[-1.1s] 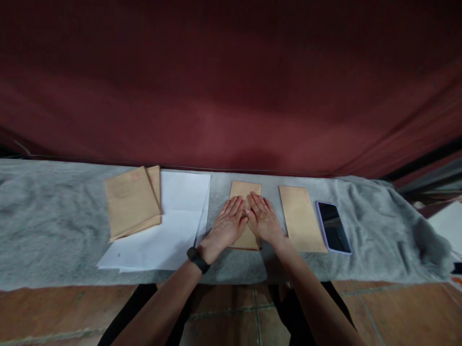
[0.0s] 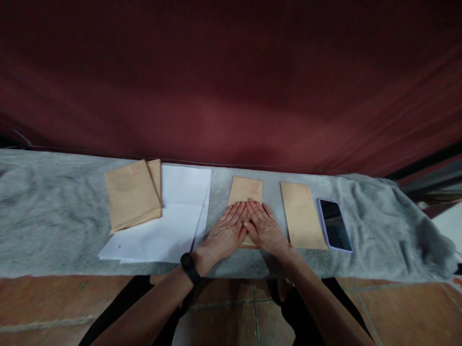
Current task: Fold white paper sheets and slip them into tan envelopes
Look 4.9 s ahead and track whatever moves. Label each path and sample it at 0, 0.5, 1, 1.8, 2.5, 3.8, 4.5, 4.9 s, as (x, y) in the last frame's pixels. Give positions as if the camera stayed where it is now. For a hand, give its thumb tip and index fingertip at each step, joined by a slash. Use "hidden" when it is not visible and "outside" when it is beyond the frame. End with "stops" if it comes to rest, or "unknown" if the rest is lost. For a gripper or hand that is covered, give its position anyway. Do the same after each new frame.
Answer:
left hand: (244, 228)/(248, 210) (244, 237)/(247, 216) (244, 242)/(247, 220) (244, 244)/(248, 222) (241, 222)/(243, 207) (252, 222)/(256, 205) (250, 231)/(255, 213) (253, 242)/(254, 218)
right hand: (246, 224)/(245, 205) (244, 233)/(244, 211) (241, 241)/(244, 216) (250, 210)/(252, 193) (244, 224)/(245, 204) (251, 228)/(247, 239) (250, 223)/(248, 206) (251, 221)/(250, 204)

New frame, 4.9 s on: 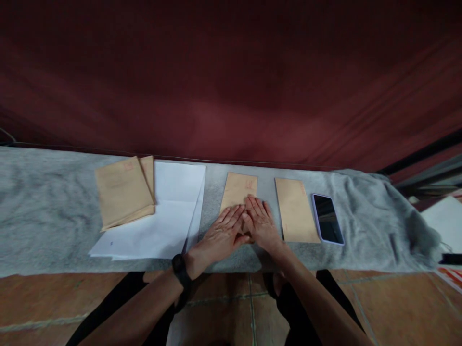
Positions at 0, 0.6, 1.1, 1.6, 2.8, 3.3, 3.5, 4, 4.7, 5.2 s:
left hand: (247, 237)/(248, 214) (240, 240)/(246, 218) (238, 233)/(246, 217) (233, 228)/(239, 212) (246, 234)/(248, 214) (245, 234)/(249, 218) (244, 235)/(248, 218) (244, 231)/(249, 212) (238, 213)/(237, 197) (238, 212)/(234, 195)
right hand: (245, 217)/(245, 200) (250, 213)/(254, 197) (251, 214)/(253, 198) (236, 232)/(236, 212) (251, 236)/(247, 211) (242, 219)/(242, 203) (240, 215)/(242, 200) (240, 209)/(244, 195) (244, 207)/(251, 193) (248, 209)/(254, 195)

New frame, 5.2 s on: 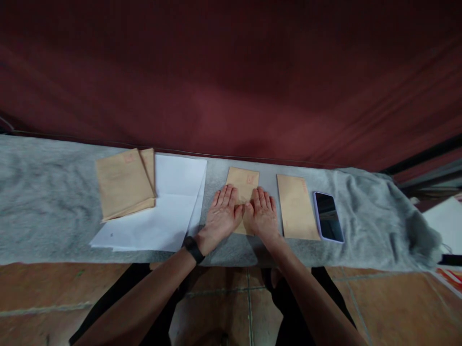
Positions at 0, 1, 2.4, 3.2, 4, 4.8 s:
left hand: (239, 207)/(236, 190) (235, 205)/(235, 189) (244, 212)/(247, 197) (247, 229)/(250, 211) (232, 226)/(234, 202) (242, 232)/(249, 211)
right hand: (249, 205)/(255, 191) (240, 206)/(249, 192) (247, 205)/(248, 194) (245, 211)/(245, 196) (246, 232)/(243, 207) (245, 208)/(244, 193)

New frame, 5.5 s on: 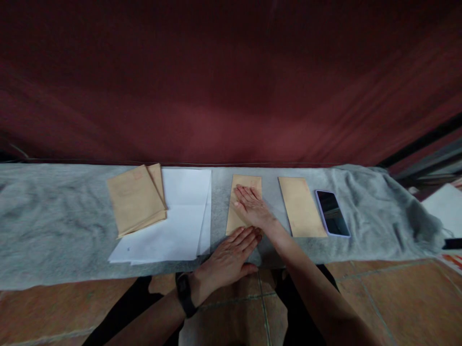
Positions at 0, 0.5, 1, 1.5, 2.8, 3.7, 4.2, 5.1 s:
left hand: (258, 269)/(262, 238) (255, 268)/(257, 244) (249, 257)/(251, 232) (235, 228)/(231, 208) (246, 227)/(242, 214) (265, 212)/(267, 200) (268, 201)/(268, 188) (263, 228)/(270, 213)
right hand: (236, 204)/(235, 190) (236, 235)/(228, 221) (250, 239)/(246, 219) (259, 233)/(253, 215) (272, 211)/(269, 201) (241, 270)/(229, 253) (246, 261)/(236, 261) (269, 230)/(253, 242)

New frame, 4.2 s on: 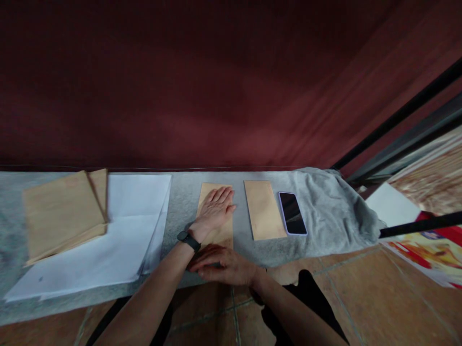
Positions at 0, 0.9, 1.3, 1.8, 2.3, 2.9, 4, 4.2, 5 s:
left hand: (233, 206)/(234, 193) (227, 236)/(235, 219) (230, 255)/(237, 234) (226, 283)/(235, 252) (225, 288)/(234, 253) (222, 295)/(234, 257) (216, 295)/(228, 272) (215, 295)/(227, 268) (216, 296)/(233, 264)
right hand: (194, 277)/(185, 278) (219, 239)/(204, 254) (237, 207)/(223, 206) (222, 214)/(214, 212) (215, 222)/(216, 206) (215, 215)/(220, 198) (200, 256)/(195, 234) (197, 265)/(190, 246) (206, 232)/(200, 220)

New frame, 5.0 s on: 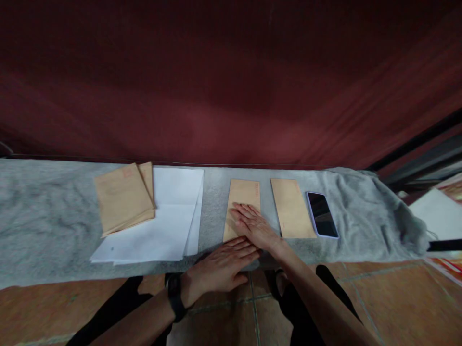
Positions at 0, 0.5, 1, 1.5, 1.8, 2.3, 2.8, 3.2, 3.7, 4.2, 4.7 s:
left hand: (247, 283)/(263, 256) (249, 284)/(263, 252) (248, 269)/(254, 240) (248, 273)/(256, 245) (244, 272)/(254, 246) (246, 263)/(248, 239) (240, 240)/(241, 220) (239, 221)/(239, 205) (243, 209)/(239, 193) (251, 215)/(254, 200) (246, 214)/(245, 199)
right hand: (237, 224)/(230, 212) (242, 210)/(244, 195) (251, 205)/(260, 192) (243, 210)/(247, 194) (239, 221)/(238, 204) (235, 227)/(235, 209) (239, 219)/(245, 202) (244, 217)/(251, 201) (251, 215)/(258, 201) (256, 212)/(257, 202) (253, 212)/(253, 202)

